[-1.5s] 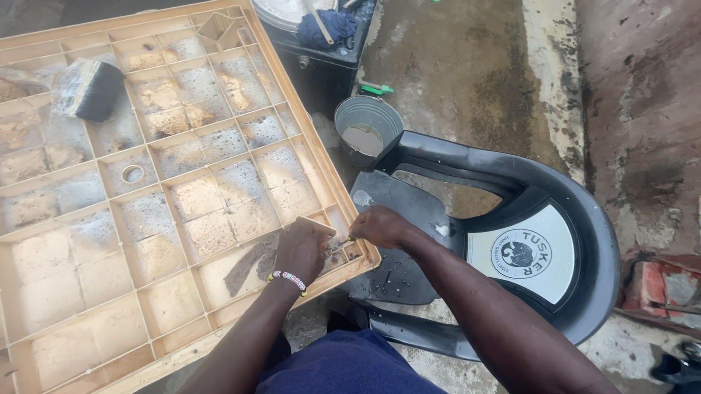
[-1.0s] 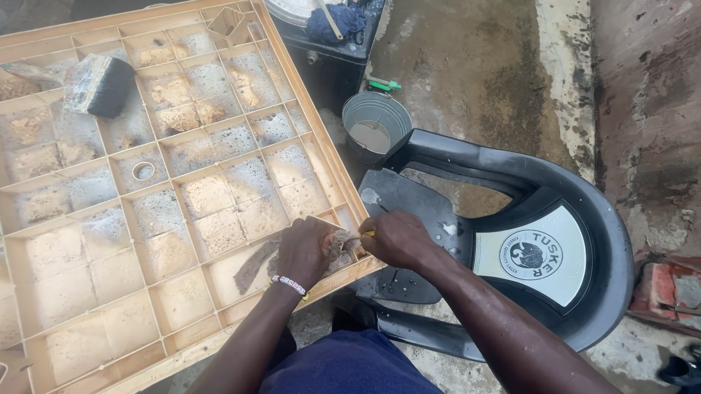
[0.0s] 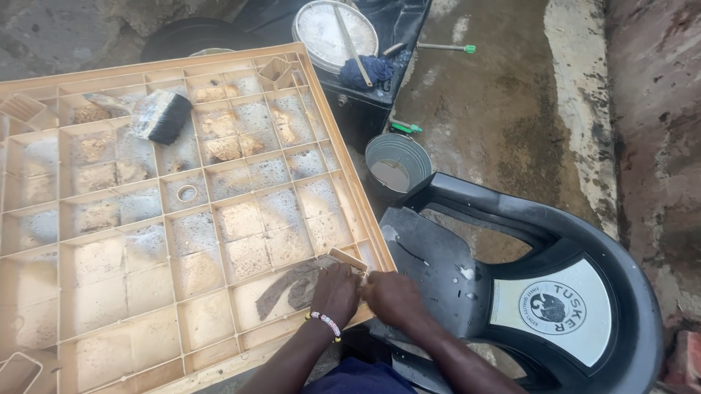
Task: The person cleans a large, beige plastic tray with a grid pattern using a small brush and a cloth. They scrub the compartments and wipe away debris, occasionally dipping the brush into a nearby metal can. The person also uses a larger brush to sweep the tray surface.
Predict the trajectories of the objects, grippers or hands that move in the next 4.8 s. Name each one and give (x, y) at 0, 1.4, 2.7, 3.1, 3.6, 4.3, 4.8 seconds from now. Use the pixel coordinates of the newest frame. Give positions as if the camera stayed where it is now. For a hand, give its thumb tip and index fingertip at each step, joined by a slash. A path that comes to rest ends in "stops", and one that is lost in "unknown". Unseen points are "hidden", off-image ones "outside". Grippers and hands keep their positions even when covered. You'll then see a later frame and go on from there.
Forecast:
yellow-handled screwdriver: (366, 280) (389, 277) (428, 297) (405, 298) (410, 293) (389, 291) (388, 286)
left hand: (358, 285)/(354, 290) (362, 290)/(361, 286) (361, 295)/(361, 298) (359, 285)/(359, 280) (363, 291)/(365, 287) (365, 307)/(372, 304) (362, 303)/(369, 301)
right hand: (360, 285)/(369, 295) (384, 283)/(388, 280) (426, 299)/(425, 295) (399, 297)/(401, 291) (402, 292)/(406, 292) (393, 295)/(394, 293) (388, 292)/(390, 290)

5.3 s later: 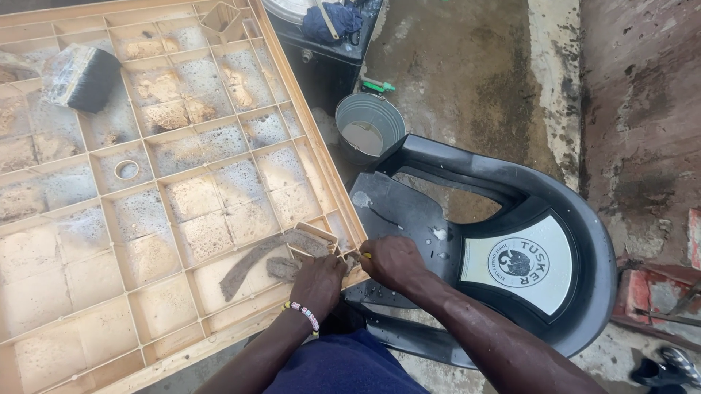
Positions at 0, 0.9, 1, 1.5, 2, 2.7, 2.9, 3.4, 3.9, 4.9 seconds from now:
yellow-handled screwdriver: (365, 255) (366, 267) (367, 260) (368, 263) (384, 260) (368, 262) (368, 265) (361, 268) (363, 252) (367, 258)
left hand: (336, 276)/(343, 272) (336, 276)/(342, 270) (335, 274)/(339, 269) (344, 262)/(340, 262) (349, 247)/(345, 246) (340, 260)/(337, 259) (341, 256)/(336, 256) stops
right hand: (361, 257)/(361, 253) (359, 270)/(359, 265) (359, 260)/(360, 258) (365, 265)/(363, 261) (377, 259)/(380, 253) (361, 264)/(362, 262) (358, 266)/(359, 261) (355, 271)/(356, 265) (358, 255)/(359, 251) (368, 256)/(367, 257)

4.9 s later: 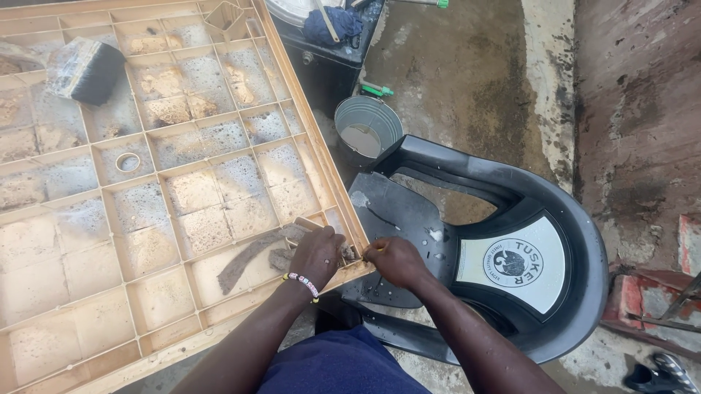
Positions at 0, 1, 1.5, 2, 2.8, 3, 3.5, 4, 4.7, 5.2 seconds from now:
yellow-handled screwdriver: (365, 253) (400, 270) (404, 272) (401, 276) (392, 270) (382, 259) (343, 261) (342, 242) (332, 238) (316, 232)
brown cleaning rag: (267, 250) (327, 264) (323, 267) (326, 269) (315, 270) (312, 242) (289, 244) (282, 225) (276, 222) (292, 222)
left hand: (340, 249)/(338, 250) (312, 260)/(313, 252) (300, 254)/(301, 255) (346, 287)/(361, 274) (300, 274)/(294, 276) (289, 234)/(283, 235) (258, 225)/(257, 219) (257, 185)/(262, 178) (259, 201)/(260, 190) (284, 218)/(288, 208)
right hand: (366, 250)/(365, 252) (397, 269)/(397, 264) (401, 271)/(402, 265) (398, 276)/(400, 269) (386, 269)/(385, 263) (374, 259)/(373, 249) (334, 265)/(334, 258) (333, 246)/(333, 237) (322, 244)/(322, 239) (309, 236)/(307, 230)

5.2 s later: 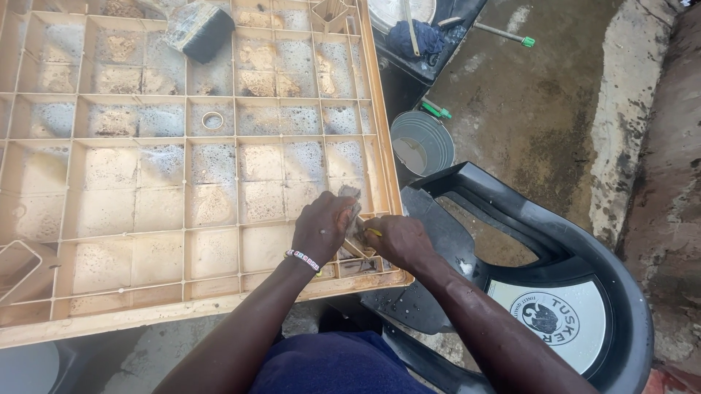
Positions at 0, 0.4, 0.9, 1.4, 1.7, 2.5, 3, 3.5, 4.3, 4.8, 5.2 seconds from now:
yellow-handled screwdriver: (372, 232) (376, 233) (382, 234) (387, 235) (376, 235) (360, 220) (374, 229) (383, 242) (372, 220) (366, 216) (375, 224)
left hand: (347, 211)/(352, 202) (342, 219)/(344, 212) (335, 213)/(337, 208) (332, 226)/(334, 219) (336, 225)/(340, 216) (331, 222)/(335, 214) (328, 217)/(331, 211) (332, 217)/(334, 214) (333, 217)/(337, 214) (340, 220)/(342, 218) (326, 226)/(329, 223)
right hand: (366, 234)/(363, 228) (355, 241)/(360, 237) (351, 219)/(349, 215) (383, 237)/(380, 229) (369, 241)/(367, 233) (357, 223)/(356, 222) (366, 229)/(362, 224) (380, 242)/(375, 236) (365, 223)/(368, 226) (364, 220)/(363, 220) (368, 230)/(362, 225)

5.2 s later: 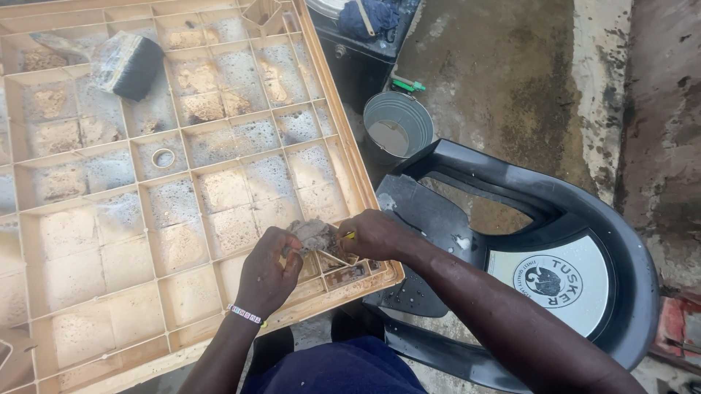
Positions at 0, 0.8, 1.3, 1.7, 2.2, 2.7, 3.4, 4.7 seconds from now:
yellow-handled screwdriver: (347, 235) (365, 245) (359, 248) (348, 243) (383, 250) (335, 265) (352, 281) hidden
brown cleaning rag: (313, 235) (322, 243) (323, 241) (319, 236) (285, 278) (234, 298) (228, 274) (229, 274)
left hand: (294, 250)/(298, 246) (299, 263)/(303, 257) (298, 259)/(303, 254) (301, 255)/(305, 251) (253, 290)/(256, 294) (193, 307)/(195, 319) (312, 270)/(313, 266) (321, 267)/(311, 270)
right hand: (340, 244)/(334, 239) (352, 253)/(355, 251) (351, 253)/(350, 252) (336, 248)/(334, 245) (369, 255)/(365, 259) (330, 267)/(327, 261) (340, 281)/(337, 270) (324, 267)/(331, 268)

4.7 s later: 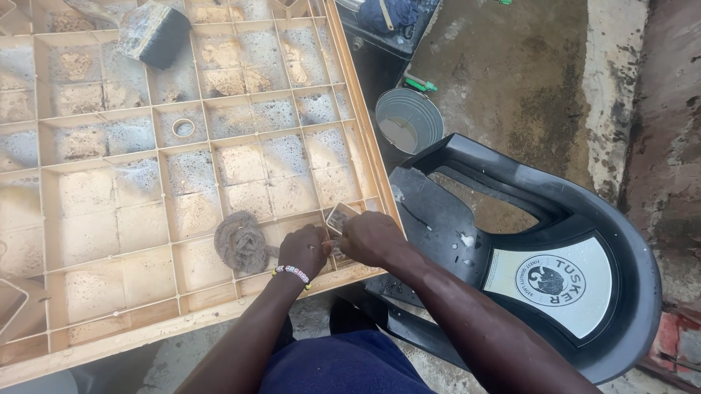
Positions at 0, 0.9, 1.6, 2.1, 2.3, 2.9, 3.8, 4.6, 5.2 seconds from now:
yellow-handled screwdriver: hidden (349, 245) (357, 249) (343, 264) (370, 265) (350, 255) (322, 221) (308, 226) (299, 229)
brown cleaning rag: (243, 243) (244, 242) (244, 242) (251, 244) (246, 243) (246, 240) (286, 220) (275, 228) (269, 232)
large black-bristled paintbrush: (148, 33) (148, 33) (148, 33) (148, 33) (148, 33) (148, 33) (148, 33) (148, 29) (140, 92)
left hand: (333, 244)/(323, 246) (329, 240)/(323, 240) (330, 247)/(325, 247) (327, 258)/(323, 258) (327, 255)/(323, 259) (318, 242)/(309, 250) (279, 220)/(277, 208) (150, 41)/(138, 66) (133, 118)/(137, 127)
right hand: (339, 240)/(345, 242) (354, 247)/(352, 244) (349, 249)/(348, 245) (342, 272)/(344, 257) (365, 270)/(364, 251) (345, 256)/(349, 261) (307, 224)/(316, 212) unknown

